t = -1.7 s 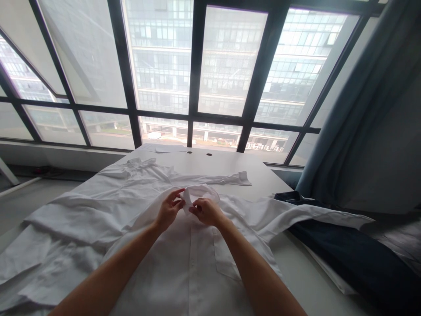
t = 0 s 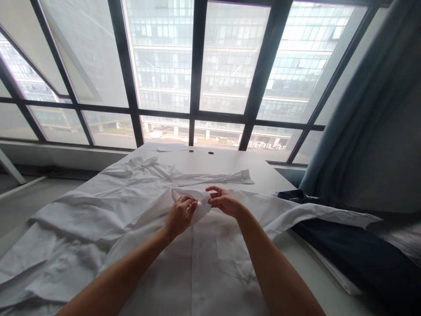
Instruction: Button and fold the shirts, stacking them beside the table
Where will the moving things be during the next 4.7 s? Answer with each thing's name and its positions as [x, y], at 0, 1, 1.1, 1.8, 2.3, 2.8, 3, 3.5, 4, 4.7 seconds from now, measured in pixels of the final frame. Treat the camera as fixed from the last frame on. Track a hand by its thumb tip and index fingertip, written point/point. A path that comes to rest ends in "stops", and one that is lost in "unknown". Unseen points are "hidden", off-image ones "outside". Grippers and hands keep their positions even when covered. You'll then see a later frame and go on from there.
left hand: [198, 203]/[200, 205] [188, 195]/[189, 201] [187, 195]/[186, 199] [199, 205]/[197, 204] [195, 210]/[196, 212] [201, 212]/[198, 217] [201, 212]/[198, 216] [192, 212]/[194, 212] [174, 199]/[179, 197] [180, 200]/[174, 195]
right hand: [210, 204]/[206, 192] [197, 216]/[205, 212] [200, 217]/[205, 211] [204, 208]/[207, 201] [210, 200]/[209, 189] [203, 194]/[204, 195] [201, 197]/[204, 200] [212, 191]/[209, 187] [215, 199]/[212, 201] [217, 192]/[215, 181]

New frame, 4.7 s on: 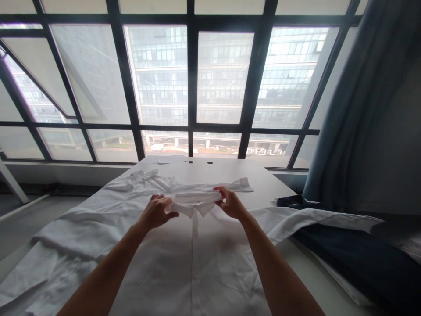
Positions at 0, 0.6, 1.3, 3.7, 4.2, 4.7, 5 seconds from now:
white button-up shirt: [196, 265] [196, 258] [200, 253] [196, 285] [201, 293] [201, 266] [204, 262]
left hand: [179, 212]/[173, 206] [165, 196]/[159, 198] [184, 191]/[183, 188] [165, 245]/[164, 250] [178, 256]/[178, 244] [173, 197]/[169, 197] [172, 190]/[170, 195]
right hand: [216, 202]/[213, 191] [235, 201]/[236, 200] [233, 188]/[236, 184] [230, 262]/[234, 257] outside/[269, 293] [253, 297]/[245, 271] [253, 291]/[245, 277]

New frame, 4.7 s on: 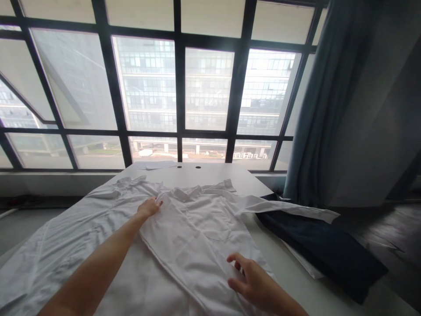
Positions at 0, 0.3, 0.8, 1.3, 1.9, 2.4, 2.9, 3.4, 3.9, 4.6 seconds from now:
white button-up shirt: [187, 263] [191, 260] [189, 265] [191, 259] [191, 273] [188, 273] [186, 266] [185, 267] [185, 277] [184, 303]
left hand: [161, 201]/[158, 201] [161, 194]/[159, 200] [167, 202]/[163, 196] [168, 201]/[166, 194] [161, 227]/[158, 216] [156, 227]/[155, 216] [157, 226]/[156, 217] [153, 218]/[156, 215] [179, 231]/[185, 211] outside
right hand: [232, 282]/[227, 262] [232, 277]/[226, 267] [214, 290]/[208, 263] [212, 300]/[200, 272] outside/[199, 269] [217, 246]/[214, 237] [262, 193]/[265, 198] [221, 219]/[218, 202] [208, 275]/[198, 257] [211, 258]/[206, 248]

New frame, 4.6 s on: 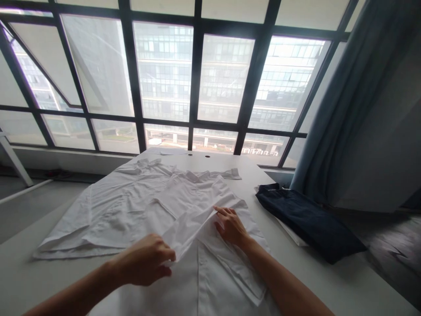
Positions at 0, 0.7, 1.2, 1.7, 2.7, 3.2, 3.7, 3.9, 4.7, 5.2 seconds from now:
white button-up shirt: [196, 244] [197, 244] [196, 244] [200, 235] [193, 220] [194, 225] [195, 219] [195, 218] [199, 221] [197, 223]
left hand: [170, 272]/[170, 268] [177, 253]/[180, 240] [174, 244]/[170, 248] [204, 238]/[209, 218] [204, 237]/[208, 216] [197, 209]/[198, 200] [180, 173]/[177, 174] [179, 163]/[176, 165] [200, 237]/[206, 220] [152, 214]/[147, 208]
right hand: [217, 222]/[213, 215] [229, 216]/[223, 214] [226, 222]/[222, 225] [216, 224]/[213, 215] [217, 181]/[219, 178] [218, 177]/[218, 177] [219, 171]/[221, 171] [223, 165]/[224, 165] [207, 206]/[207, 198] [244, 214]/[250, 212]

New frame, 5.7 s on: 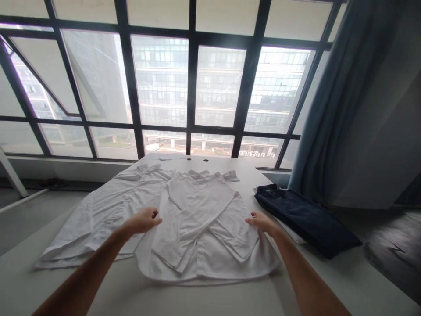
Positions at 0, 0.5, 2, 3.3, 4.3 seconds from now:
white button-up shirt: [203, 225] [212, 226] [201, 227] [202, 226] [203, 222]
left hand: [161, 221]/[157, 222] [193, 237]/[188, 241] [195, 250]/[200, 230] [210, 210]/[210, 210] [215, 187]/[216, 184]
right hand: [245, 220]/[246, 220] [242, 218]/[239, 211] [207, 237]/[202, 222] [206, 246]/[203, 227] [206, 242]/[202, 224]

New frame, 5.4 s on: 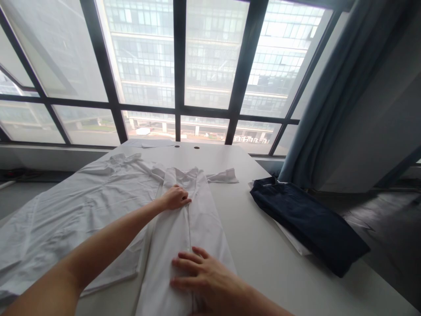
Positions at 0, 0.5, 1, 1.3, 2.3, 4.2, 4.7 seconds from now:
white button-up shirt: [187, 235] [187, 238] [187, 234] [185, 228] [186, 230] [182, 222] [182, 222]
left hand: [191, 199]/[183, 202] [194, 201]/[193, 198] [194, 195]/[192, 197] [179, 182]/[179, 177] [184, 194]/[182, 186] [162, 194]/[157, 200] [154, 202]/[151, 193]
right hand: outside/[169, 287] outside unknown

